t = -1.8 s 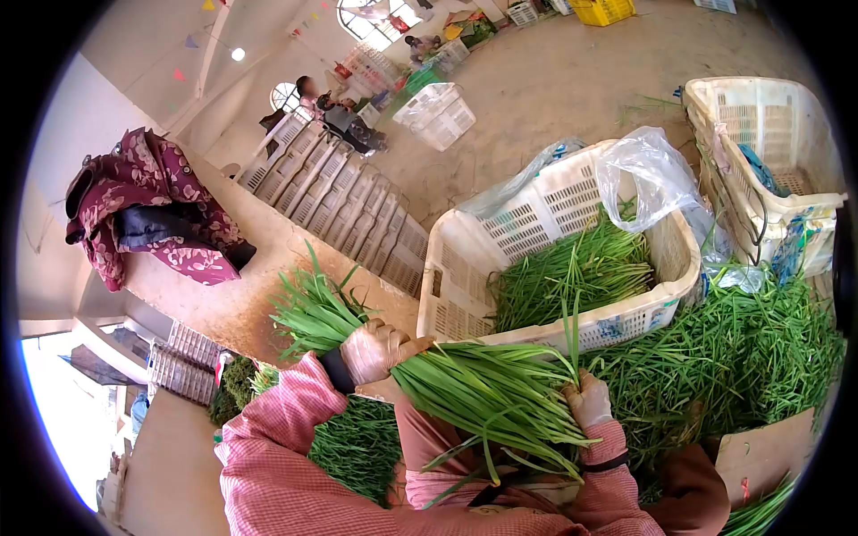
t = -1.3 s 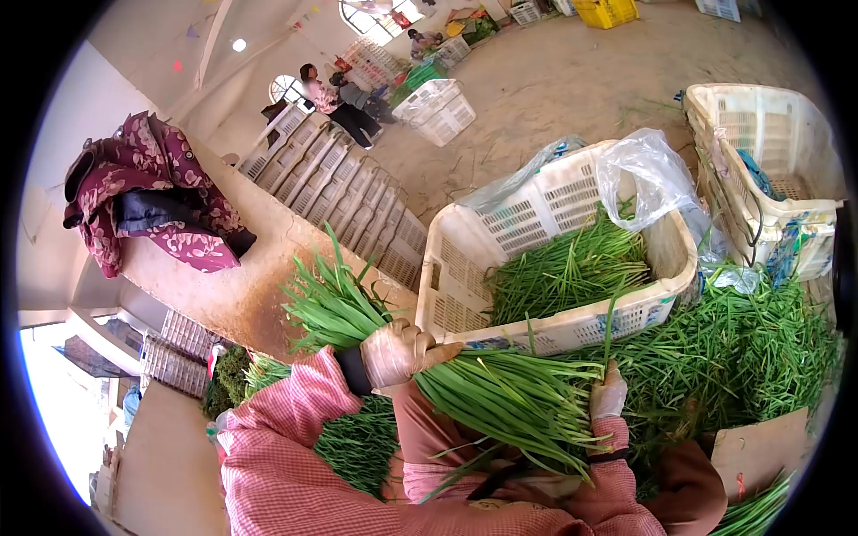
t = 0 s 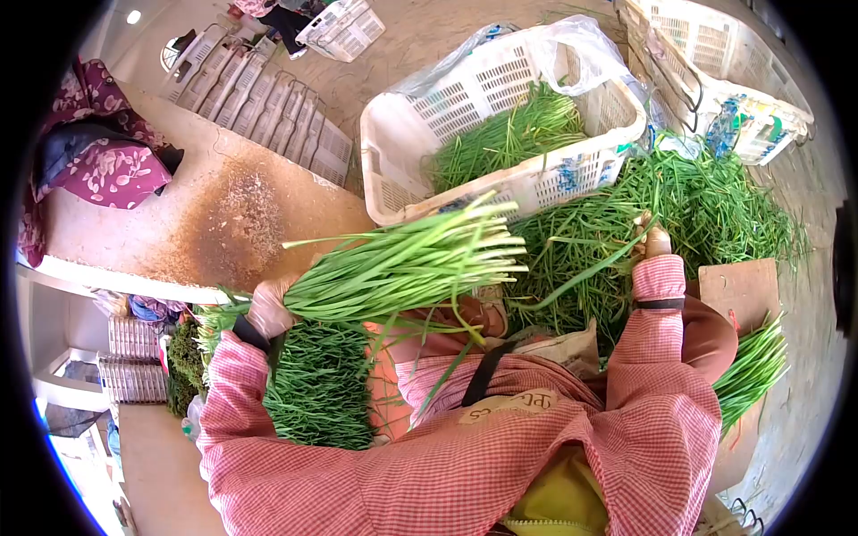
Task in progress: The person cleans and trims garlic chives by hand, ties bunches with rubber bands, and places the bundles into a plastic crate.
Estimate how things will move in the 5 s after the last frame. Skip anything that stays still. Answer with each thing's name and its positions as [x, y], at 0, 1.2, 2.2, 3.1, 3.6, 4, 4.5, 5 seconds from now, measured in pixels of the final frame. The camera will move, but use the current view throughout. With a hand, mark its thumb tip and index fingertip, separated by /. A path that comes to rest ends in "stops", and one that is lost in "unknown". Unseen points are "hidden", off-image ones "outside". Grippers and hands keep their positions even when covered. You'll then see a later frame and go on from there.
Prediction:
bunch of garlic chives: [375, 272] [417, 315] [421, 316] [425, 323] [437, 325] [404, 176] [482, 320] [539, 341]
left hand: [317, 309]/[319, 283] [389, 399]/[393, 378] [404, 404]/[414, 391] [411, 405]/[414, 385] [384, 390]/[394, 367] [327, 192]/[354, 162] [389, 364]/[412, 325] [471, 388]/[502, 354]
right hand: [628, 208]/[622, 213] [523, 283]/[523, 283] [486, 278]/[484, 270] [459, 265]/[460, 246] [627, 274]/[630, 274] [540, 302]/[540, 294] [630, 250]/[600, 242] [601, 236]/[544, 228]

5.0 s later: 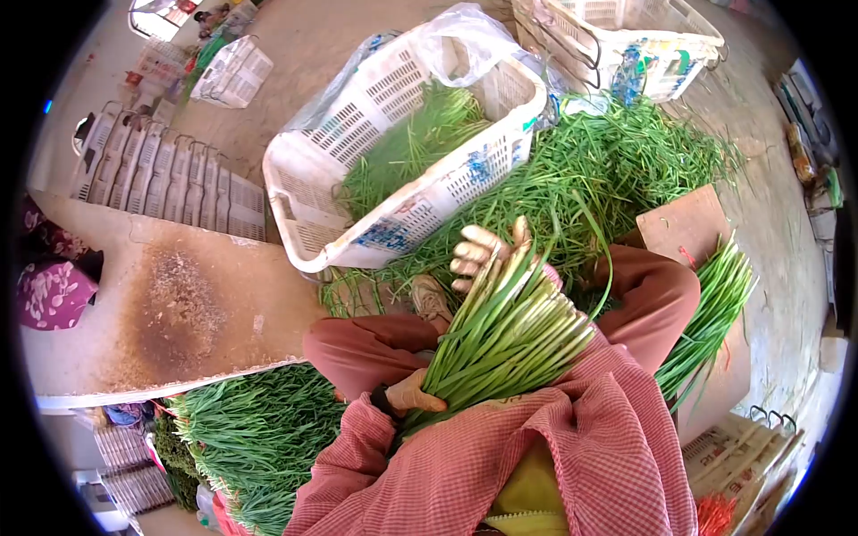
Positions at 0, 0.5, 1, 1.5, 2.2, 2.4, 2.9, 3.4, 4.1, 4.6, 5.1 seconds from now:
bunch of garlic chives: [493, 346] [472, 350] [446, 355] [453, 347] [449, 347] [449, 361] [452, 357] [461, 358] [472, 354] [460, 351] [463, 347]
left hand: [444, 410]/[463, 366] [448, 412]/[451, 383] [441, 409]/[447, 378] [439, 412]/[443, 382] [447, 409]/[440, 381] [454, 410]/[445, 379] [420, 398]/[442, 383] [417, 401]/[442, 380] [461, 421]/[461, 387] [438, 427]/[448, 386] [442, 429]/[461, 379]
right hand: [525, 225]/[465, 235] [556, 126]/[552, 150] [471, 321]/[475, 296] [521, 277]/[527, 246] [535, 204]/[532, 203] [447, 290]/[453, 236] [458, 296]/[457, 267] [487, 300]/[490, 255] [471, 300]/[483, 256] [586, 231]/[576, 226] [498, 239]/[489, 259]

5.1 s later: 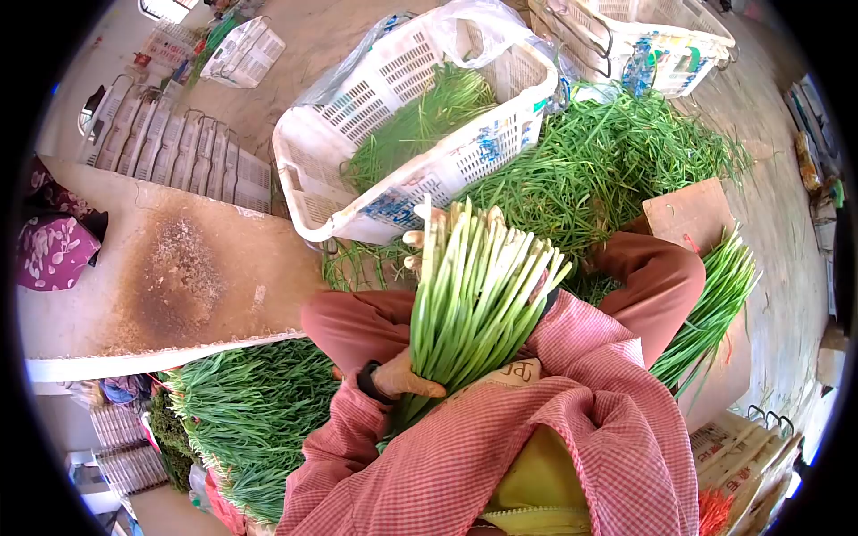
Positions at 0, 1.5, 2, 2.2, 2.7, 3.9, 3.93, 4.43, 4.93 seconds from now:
bunch of garlic chives: [469, 311] [489, 293] [448, 306] [457, 303] [448, 299] [502, 297] [504, 296] [481, 294] [504, 298]
left hand: [444, 397]/[465, 348] [436, 342]/[473, 316] [417, 319]/[444, 289] [417, 317]/[438, 282] [428, 327]/[456, 299] [469, 353]/[496, 319] [475, 354]/[503, 319] [479, 296]/[483, 253] [494, 318]/[510, 288]
right hand: [508, 205]/[498, 223] [486, 198]/[467, 208] [500, 295]/[504, 284] [524, 253]/[522, 250] [492, 243]/[490, 224] [566, 274]/[534, 224] [549, 272]/[525, 212] [496, 245]/[480, 200] [497, 219]/[493, 209]

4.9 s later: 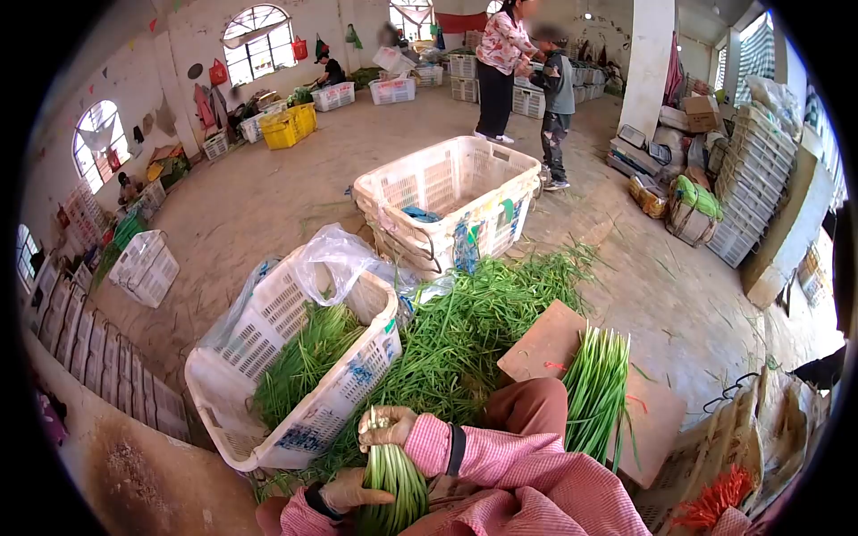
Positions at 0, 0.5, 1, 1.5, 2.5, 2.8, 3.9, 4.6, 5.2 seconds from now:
bunch of garlic chives: [393, 480] [234, 243] [323, 391] [334, 396] [326, 402] [324, 401] [329, 407] [329, 403] [309, 397]
left hand: [392, 494]/[401, 473] [300, 476]/[306, 469] [321, 467]/[345, 457] [384, 458]/[393, 451] [387, 461]/[391, 455] [384, 461]/[392, 456] [375, 462]/[380, 453] [383, 463]/[383, 460] [355, 454]/[314, 453]
right hand: [365, 434]/[361, 428] [209, 197]/[200, 172] [346, 496]/[327, 487] [388, 400]/[395, 385] [353, 428]/[348, 414] [350, 426]/[349, 411] [437, 402]/[449, 387] [438, 432]/[442, 425] [319, 454]/[330, 416]

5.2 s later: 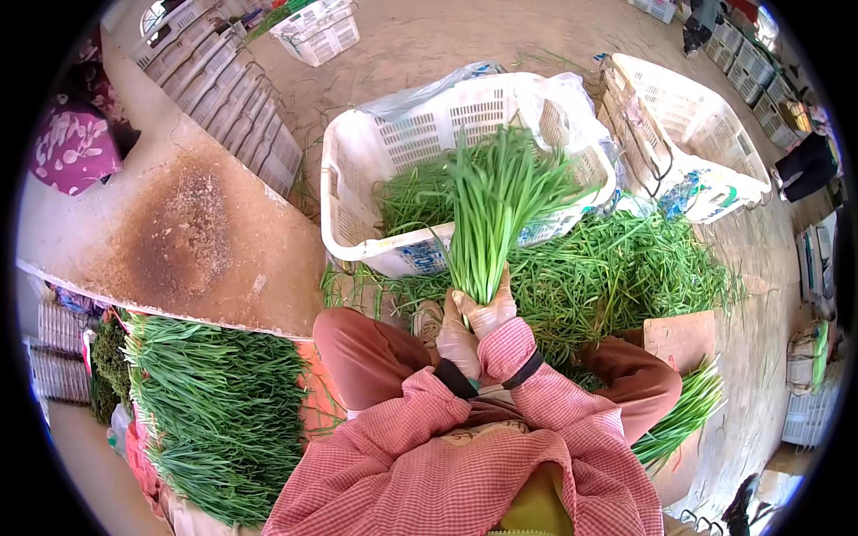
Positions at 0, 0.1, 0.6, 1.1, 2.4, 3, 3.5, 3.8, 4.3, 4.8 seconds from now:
bunch of garlic chives: [489, 228] [475, 209] [473, 256] [470, 250] [466, 241] [467, 237] [473, 233] [469, 231] [479, 228] [472, 243]
left hand: [494, 321]/[449, 291] [485, 317]/[426, 278] [498, 345]/[502, 335] [495, 354]/[498, 339] [489, 349]/[479, 335] [468, 340]/[456, 325] [454, 338]/[448, 324] [455, 340]/[439, 316] [449, 341]/[437, 313] [457, 348]/[455, 328]
right hand: [455, 296]/[494, 261] [449, 280]/[471, 247] [491, 313]/[491, 315] [529, 280]/[535, 269] [520, 243]/[547, 237] [601, 274]/[599, 288] [572, 229]/[570, 205] [439, 180]/[426, 164] [574, 102]/[568, 95] [649, 232]/[637, 225]

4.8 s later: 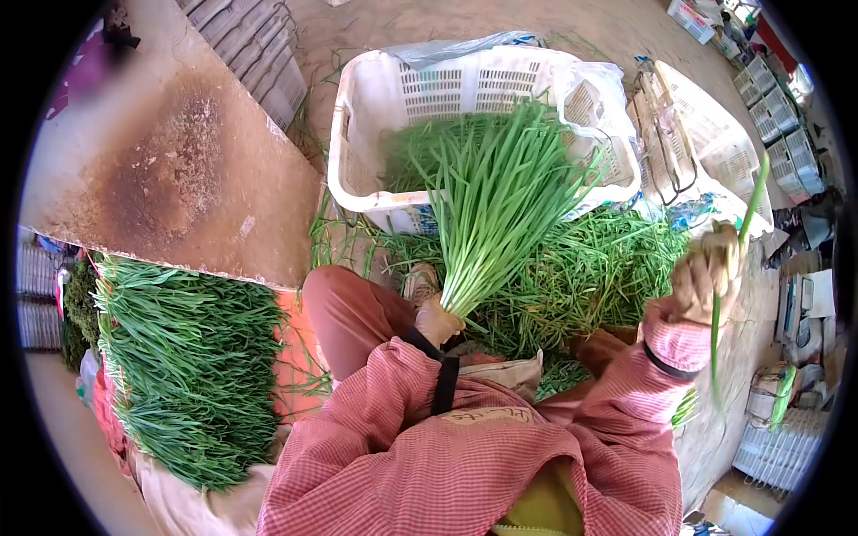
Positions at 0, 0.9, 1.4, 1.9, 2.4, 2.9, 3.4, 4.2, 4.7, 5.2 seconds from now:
bunch of garlic chives: [493, 214] [594, 369] [477, 370] [435, 390] [447, 386] [469, 398] [481, 390] [476, 383] [456, 388] [485, 399]
left hand: [461, 322]/[461, 300] [721, 166]/[791, 80] [450, 433]/[488, 375] [435, 454]/[444, 402] [427, 463]/[444, 410] [433, 469]/[454, 406] [462, 471]/[477, 420] [457, 456]/[470, 411] [415, 445]/[435, 411] [450, 486]/[472, 420]
right hand: [698, 254]/[691, 245] [693, 265]/[633, 175] [593, 270]/[551, 249] [560, 410]/[517, 369] [660, 280]/[656, 272] [582, 335]/[583, 322] [521, 391]/[525, 363] [512, 392]/[511, 369] [554, 374]/[552, 363] [546, 365]/[540, 354]

